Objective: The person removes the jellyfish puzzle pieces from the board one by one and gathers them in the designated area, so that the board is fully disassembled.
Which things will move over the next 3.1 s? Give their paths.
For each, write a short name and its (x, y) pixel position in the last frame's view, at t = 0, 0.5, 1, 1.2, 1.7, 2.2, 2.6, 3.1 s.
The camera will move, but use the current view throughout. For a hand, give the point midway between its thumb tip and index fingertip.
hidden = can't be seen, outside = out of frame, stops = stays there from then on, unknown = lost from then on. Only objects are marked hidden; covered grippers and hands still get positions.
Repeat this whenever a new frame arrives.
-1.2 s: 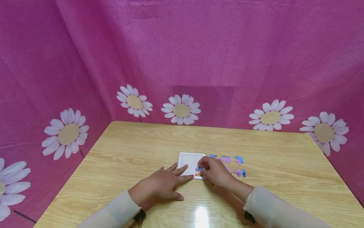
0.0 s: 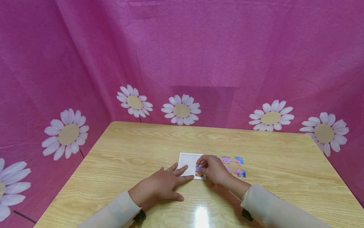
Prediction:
blue, yellow and pink corner puzzle piece: (200, 172) (200, 171) (204, 173) (208, 172) (220, 175) (235, 179) (244, 184) hidden
right hand: (199, 166) (199, 167) (203, 167) (207, 167) (217, 169) (232, 172) (241, 177) unknown

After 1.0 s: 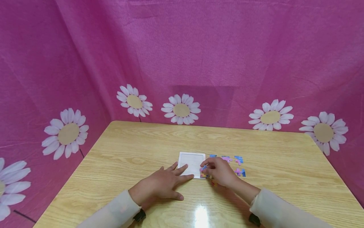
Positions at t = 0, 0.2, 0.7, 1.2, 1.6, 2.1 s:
blue, yellow and pink corner puzzle piece: (204, 172) (208, 172) (220, 174) (235, 178) (243, 183) hidden
right hand: (203, 166) (207, 166) (217, 168) (232, 172) (241, 177) unknown

